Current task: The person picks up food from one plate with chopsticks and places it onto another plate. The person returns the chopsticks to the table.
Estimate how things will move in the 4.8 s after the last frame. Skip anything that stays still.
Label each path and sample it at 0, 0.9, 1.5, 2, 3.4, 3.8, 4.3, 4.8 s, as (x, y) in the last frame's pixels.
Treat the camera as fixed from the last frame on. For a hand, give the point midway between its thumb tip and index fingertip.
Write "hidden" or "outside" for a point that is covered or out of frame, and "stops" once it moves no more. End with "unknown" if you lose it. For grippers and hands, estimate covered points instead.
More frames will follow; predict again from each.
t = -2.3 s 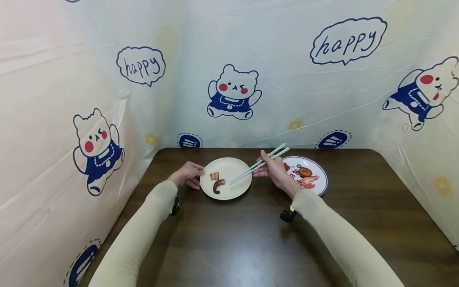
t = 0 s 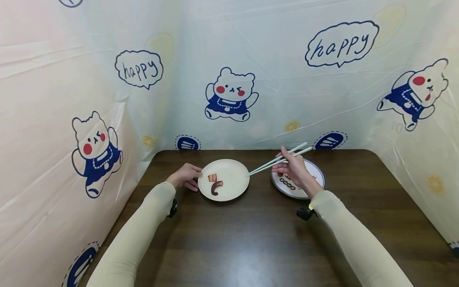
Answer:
pair of pale green chopsticks: (279, 159) (294, 158) (299, 159) (310, 160) (341, 165) (346, 165) (340, 166) (334, 166)
right hand: (273, 152) (288, 150) (293, 151) (303, 153) (337, 157) (340, 158) (333, 159) (326, 159)

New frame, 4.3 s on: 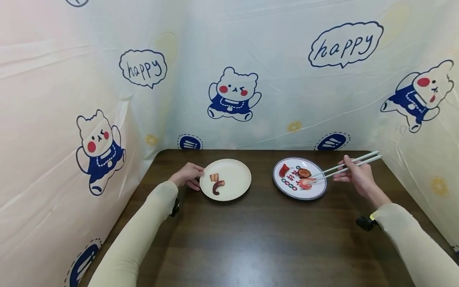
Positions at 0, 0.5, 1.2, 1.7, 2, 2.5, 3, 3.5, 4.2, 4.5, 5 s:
pair of pale green chopsticks: (342, 167) (336, 167) (332, 166) (330, 166) (331, 166) (333, 164) (331, 162) (328, 162) (325, 160) (322, 160) (315, 158)
pink shrimp: (306, 183) (300, 184) (296, 184) (294, 184) (295, 183) (296, 181) (295, 179) (295, 180) (293, 178) (291, 178) (284, 178)
right hand: (336, 160) (328, 160) (325, 159) (324, 159) (324, 158) (326, 156) (325, 155) (321, 155) (319, 153) (316, 152) (308, 151)

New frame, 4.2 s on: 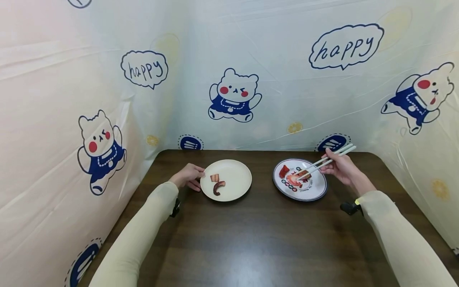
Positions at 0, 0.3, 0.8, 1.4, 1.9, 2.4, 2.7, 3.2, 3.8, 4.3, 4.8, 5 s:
pair of pale green chopsticks: (325, 161) (322, 161) (315, 160) (306, 158) (299, 158) (291, 159) (287, 160) (280, 161) (269, 163) (261, 167) (256, 168) (255, 168)
pink shrimp: (293, 179) (291, 179) (284, 179) (275, 178) (269, 177) (261, 178) (258, 179) (252, 181) (240, 183) (233, 187) (229, 190) (228, 191)
right hand: (319, 154) (316, 153) (308, 152) (300, 150) (294, 150) (286, 151) (282, 151) (275, 153) (263, 155) (255, 159) (249, 160) (249, 161)

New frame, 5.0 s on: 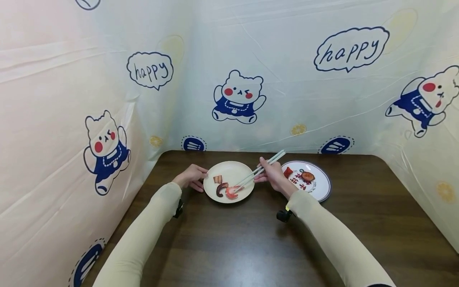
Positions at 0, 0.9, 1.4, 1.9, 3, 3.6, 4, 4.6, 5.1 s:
pair of pale green chopsticks: (259, 170) (260, 170) (261, 170) (267, 167) (280, 164) (292, 161) (303, 160) (322, 161) (326, 164)
right hand: (252, 162) (252, 163) (254, 161) (262, 158) (275, 154) (286, 153) (297, 152) (313, 154) (318, 156)

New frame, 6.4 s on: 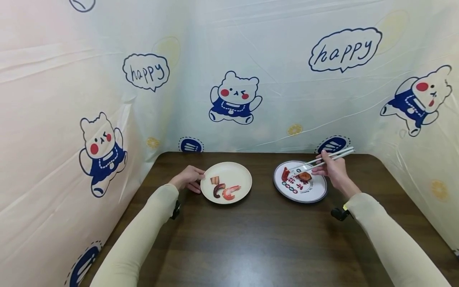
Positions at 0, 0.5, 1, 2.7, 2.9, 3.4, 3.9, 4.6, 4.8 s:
pair of pale green chopsticks: (321, 163) (317, 164) (320, 165) (316, 167) (316, 166) (314, 165) (310, 161) (303, 159) (299, 159)
dark red piece of meat: (285, 174) (282, 174) (285, 176) (285, 178) (285, 179) (284, 178) (280, 173) (274, 172) (270, 172)
right hand: (313, 154) (309, 156) (315, 158) (311, 159) (310, 159) (309, 158) (305, 154) (298, 151) (294, 152)

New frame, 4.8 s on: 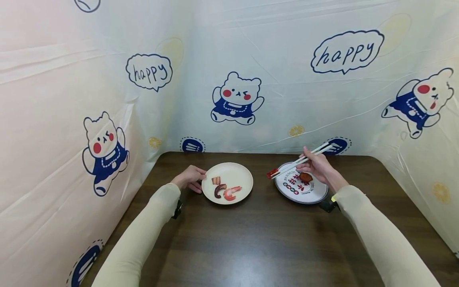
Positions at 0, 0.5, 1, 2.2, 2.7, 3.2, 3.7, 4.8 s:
pair of pale green chopsticks: (301, 160) (293, 161) (286, 162) (268, 166) (261, 169) (259, 168) (260, 169) (269, 167)
dark red piece of meat: (272, 173) (265, 174) (258, 174) (241, 179) (234, 182) stops
right hand: (296, 153) (289, 153) (281, 154) (263, 158) (256, 161) (254, 161) (254, 162) (262, 159)

